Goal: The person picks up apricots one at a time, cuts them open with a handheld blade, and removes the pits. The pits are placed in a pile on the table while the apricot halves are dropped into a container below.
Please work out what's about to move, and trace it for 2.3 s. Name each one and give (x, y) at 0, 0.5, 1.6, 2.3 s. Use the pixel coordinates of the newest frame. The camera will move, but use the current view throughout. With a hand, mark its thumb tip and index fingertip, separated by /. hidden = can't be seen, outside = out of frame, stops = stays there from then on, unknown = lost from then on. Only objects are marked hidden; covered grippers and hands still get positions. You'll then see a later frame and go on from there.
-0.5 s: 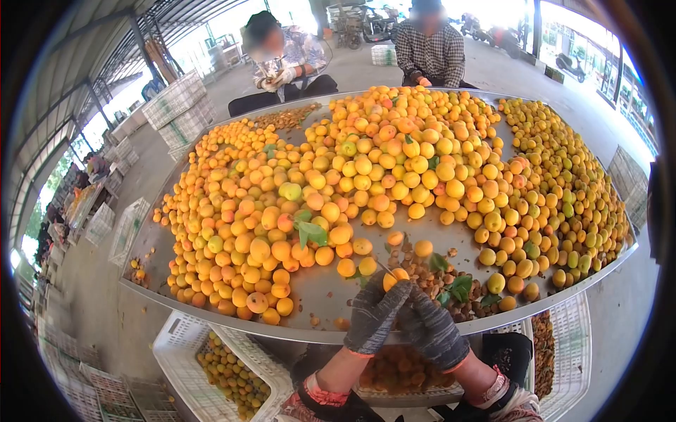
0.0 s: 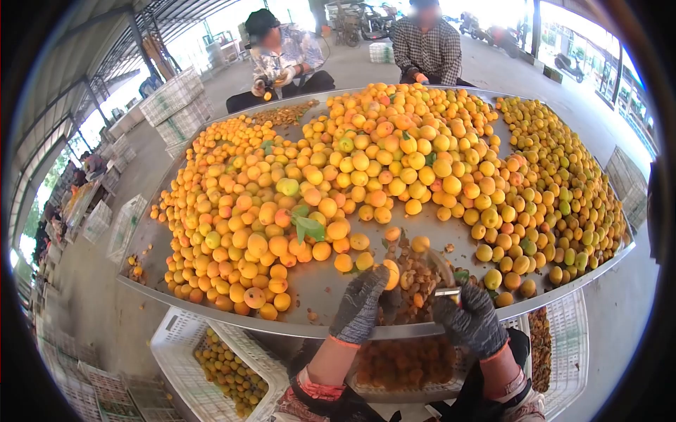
curved knife with red handle: (449, 291) (449, 285) (442, 281) (503, 248)
orange apricot: (390, 274) (403, 285) (420, 299) (410, 285)
left hand: (384, 275)/(390, 271) (385, 280)/(399, 279) (423, 310)/(420, 279) (410, 280)/(415, 270)
right hand: (437, 312)/(435, 293) (420, 306)/(429, 279) (433, 293)/(428, 285) (479, 245)/(474, 243)

